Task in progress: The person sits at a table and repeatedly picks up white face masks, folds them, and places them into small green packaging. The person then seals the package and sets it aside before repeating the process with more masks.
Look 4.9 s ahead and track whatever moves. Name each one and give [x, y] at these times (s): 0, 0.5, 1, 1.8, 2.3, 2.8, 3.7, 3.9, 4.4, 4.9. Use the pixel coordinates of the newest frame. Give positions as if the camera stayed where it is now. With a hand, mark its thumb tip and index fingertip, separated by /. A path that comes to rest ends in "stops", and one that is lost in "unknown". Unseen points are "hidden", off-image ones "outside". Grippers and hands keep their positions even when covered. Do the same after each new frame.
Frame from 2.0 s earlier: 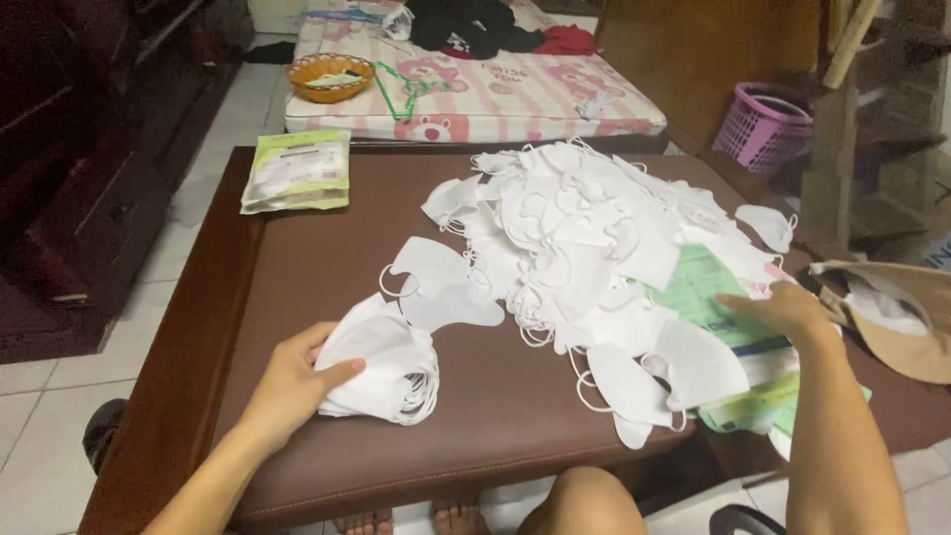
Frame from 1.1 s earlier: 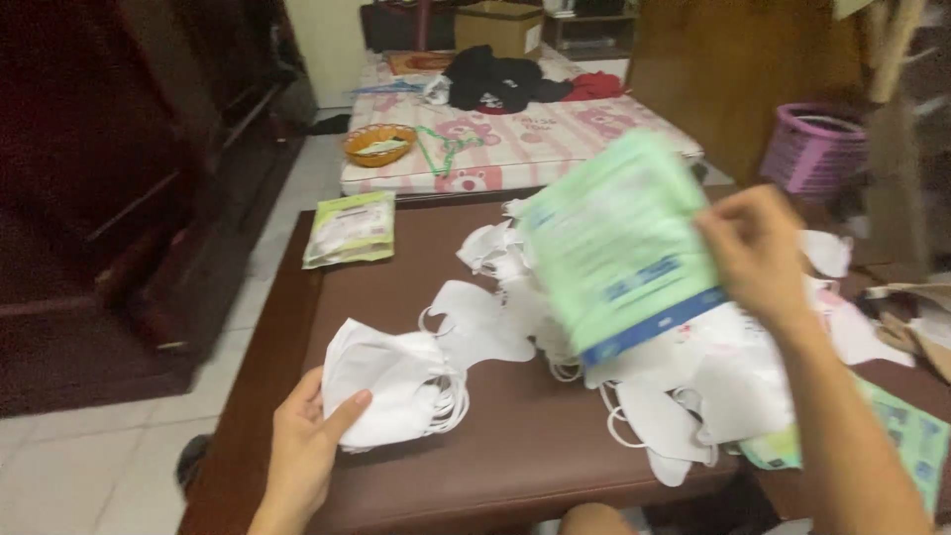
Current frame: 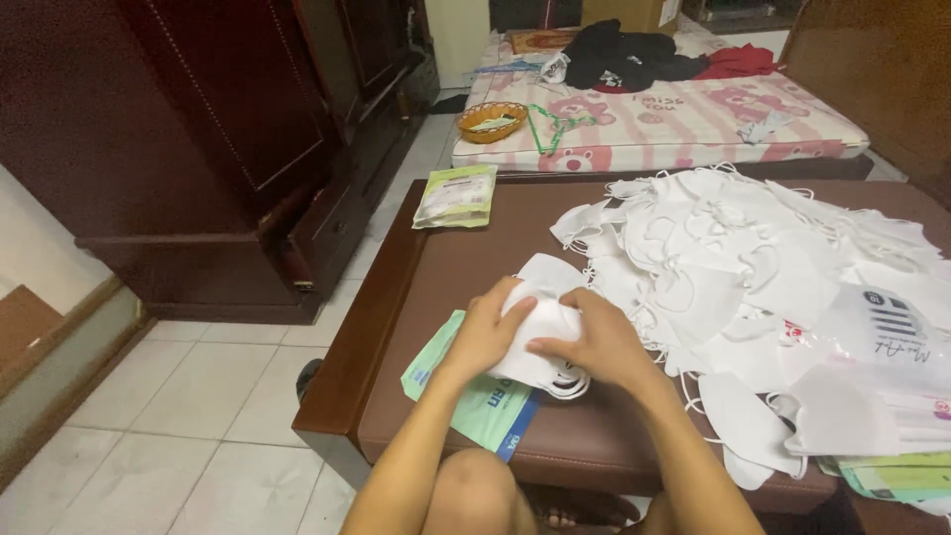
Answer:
green Bao An mask pouch: [478, 401] [478, 401] [468, 380] [548, 260] [497, 252] [535, 264] [539, 251] [538, 253] [533, 240] [538, 238]
thick stack of folded white masks: [541, 339] [507, 372] [566, 330] [556, 342] [552, 339] [541, 355] [544, 367] [560, 356] [556, 347] [568, 339]
left hand: [534, 299]/[535, 289] [499, 336]/[499, 325] [519, 363]/[496, 333] [524, 302]/[528, 297] [513, 303]/[516, 300] [503, 308]/[510, 305] [509, 319]/[520, 311] [522, 323]/[532, 315] [510, 309]/[525, 302] [518, 331]/[528, 322]
right hand: [528, 349]/[555, 309] [499, 358]/[515, 336] [570, 324]/[583, 313] [557, 333]/[557, 303] [554, 322]/[574, 326] [555, 348]/[556, 338] [542, 335]/[550, 326] [568, 318]/[574, 316] [564, 314]/[568, 303] [593, 308]/[606, 297]

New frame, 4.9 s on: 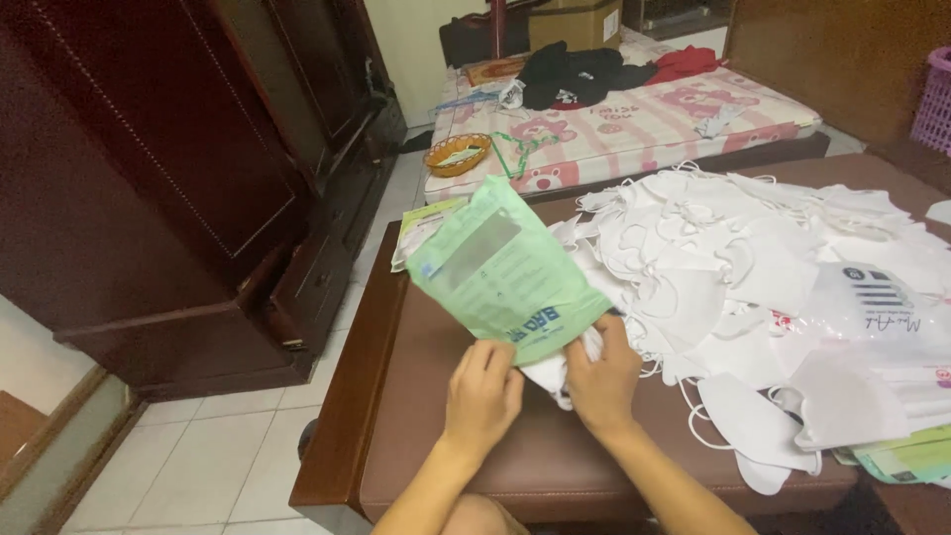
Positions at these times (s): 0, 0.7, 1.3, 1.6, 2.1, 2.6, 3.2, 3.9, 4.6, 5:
green Bao An mask pouch: [505, 273] [532, 273] [474, 306] [502, 311] [499, 322] [529, 293] [502, 306] [522, 316] [518, 310] [534, 375]
thick stack of folded white masks: [553, 369] [564, 368] [538, 385] [540, 395] [542, 412] hidden hidden hidden hidden hidden
left hand: [501, 368]/[509, 359] [510, 362]/[523, 345] [490, 346]/[460, 309] [519, 356]/[494, 316] [491, 348]/[478, 317] [500, 347]/[526, 350] [508, 337]/[495, 320] [538, 357]/[525, 320] [458, 341]/[410, 319] [520, 354]/[515, 335]
right hand: [572, 333]/[583, 321] [550, 344]/[564, 325] [532, 362]/[521, 337] [540, 356]/[530, 342] [539, 367]/[527, 351] [535, 355]/[528, 343] [526, 355]/[528, 352] [536, 355]/[545, 366] [585, 322]/[585, 316] [566, 357]/[559, 354]

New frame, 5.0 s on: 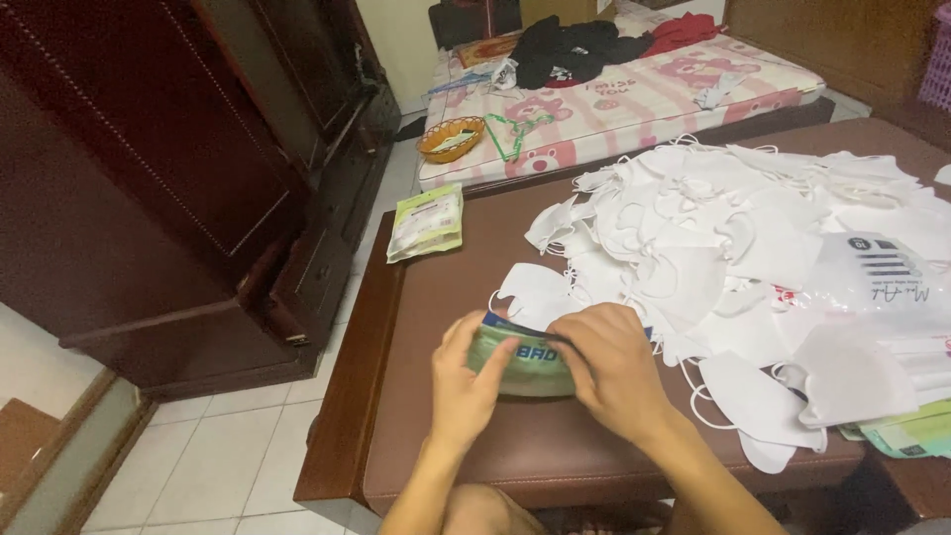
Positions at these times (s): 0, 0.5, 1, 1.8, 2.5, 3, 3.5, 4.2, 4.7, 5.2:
green Bao An mask pouch: [526, 360] [528, 364] [541, 365] [545, 379] [540, 402] [538, 412] [511, 386] [501, 391] [500, 370] [434, 265]
left hand: [510, 339]/[505, 320] [468, 331]/[473, 325] [488, 348]/[464, 318] [507, 366]/[464, 306] [497, 370]/[508, 318] [499, 370]/[505, 319] [447, 361]/[435, 318] [427, 388]/[405, 340] [424, 372]/[364, 334] [425, 292]/[395, 272]
right hand: [557, 341]/[551, 337] [577, 320]/[567, 313] [575, 314]/[568, 321] [553, 344]/[567, 323] [532, 364]/[547, 331] [530, 367]/[543, 331] [539, 414]/[528, 395] [546, 398]/[537, 384] [549, 371]/[549, 365] [519, 368]/[520, 347]

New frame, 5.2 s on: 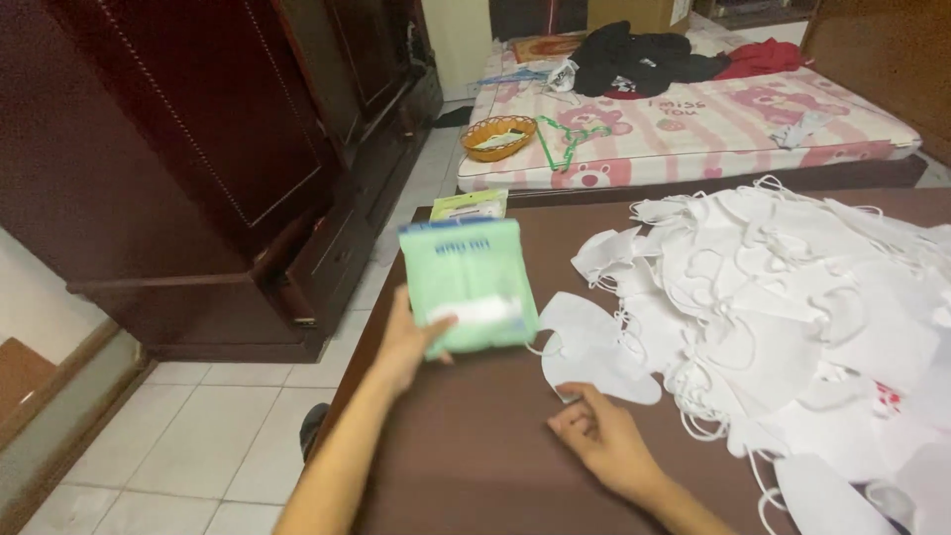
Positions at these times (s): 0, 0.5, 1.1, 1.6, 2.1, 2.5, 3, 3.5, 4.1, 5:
green Bao An mask pouch: [468, 285] [465, 203] [466, 210] [460, 219] stops
white face mask: hidden hidden hidden hidden hidden hidden [771, 319] [766, 246] [545, 397] [548, 380]
left hand: [457, 319]/[425, 287] [439, 206]/[434, 207] [445, 212]/[420, 210] [547, 354]/[543, 330] [549, 365]/[547, 353] [637, 388]/[655, 398] [608, 421]/[617, 404] [575, 403]/[589, 394] [536, 379]/[548, 392] [520, 361]/[549, 356]
right hand: [553, 425]/[555, 399] [552, 432]/[541, 407] [553, 434]/[543, 411] [570, 469]/[580, 479] unknown

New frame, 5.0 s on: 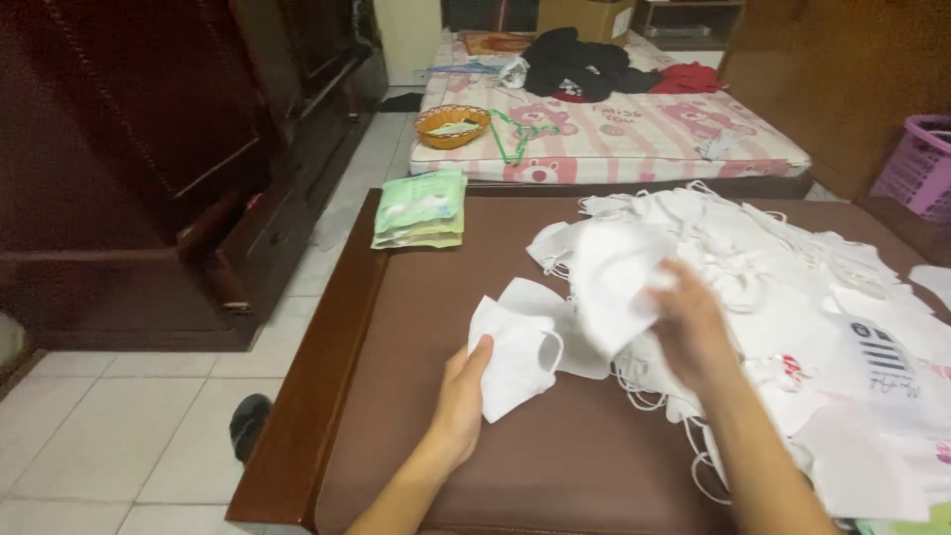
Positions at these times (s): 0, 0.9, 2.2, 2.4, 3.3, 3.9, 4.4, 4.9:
white face mask: [513, 357] [491, 372] [536, 413] [537, 416] [527, 387] [503, 362] [516, 363] [539, 411]
white face mask: [617, 282] [536, 359] [543, 397] [545, 400] hidden hidden hidden hidden
white face mask: hidden hidden hidden hidden [719, 337] [609, 345] [540, 432] [557, 423]
left hand: [488, 339]/[513, 334] [485, 335]/[502, 366] [532, 375]/[540, 388] [532, 375]/[549, 374] [518, 373]/[500, 403] [494, 353]/[505, 350] [503, 356]/[508, 365] [539, 382]/[537, 406]
right hand: [647, 295]/[654, 266] [563, 410]/[561, 405] [561, 382]/[580, 356] [554, 388]/[559, 391] [736, 341]/[753, 317] [650, 344]/[649, 333] [583, 437]/[581, 432] [579, 390]/[587, 386]

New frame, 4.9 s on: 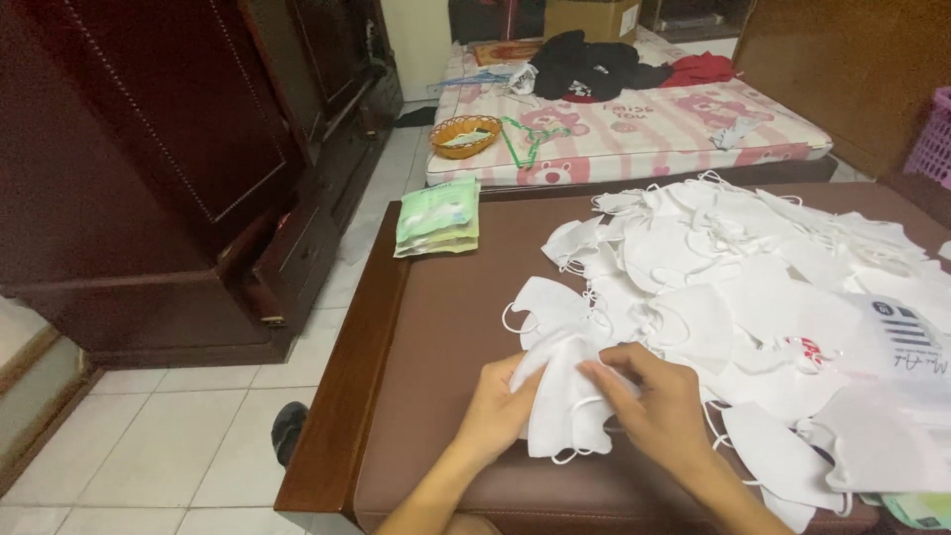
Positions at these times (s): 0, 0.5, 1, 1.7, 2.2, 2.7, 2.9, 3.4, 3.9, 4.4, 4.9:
white face mask: [553, 394] [565, 390] [554, 386] [561, 399] [569, 409] [555, 392] [552, 389] [551, 390] [540, 397] [534, 393] [486, 363]
white face mask: [571, 404] [568, 385] hidden hidden hidden hidden hidden hidden hidden hidden hidden
white face mask: hidden hidden hidden hidden hidden [765, 314] [771, 271] hidden hidden hidden hidden
white face mask: hidden hidden hidden hidden hidden hidden hidden [725, 234] [724, 234] [783, 169] [606, 352]
left hand: [552, 367]/[551, 389] [557, 372]/[567, 373] [563, 380]/[571, 370] [558, 382]/[575, 373] [570, 395]/[579, 388] [552, 382]/[558, 395] [546, 379]/[555, 392] [544, 378]/[542, 402] [533, 383]/[536, 406] [528, 381]/[529, 401] [472, 354]/[483, 356]
right hand: [589, 372]/[597, 369] [582, 368]/[594, 338] [572, 375]/[564, 359] [566, 384]/[566, 366] [579, 378]/[586, 383] [755, 302]/[802, 298] [792, 271]/[820, 278] [738, 266]/[759, 251] [697, 236]/[728, 234] [795, 194]/[798, 196] [632, 344]/[633, 308]

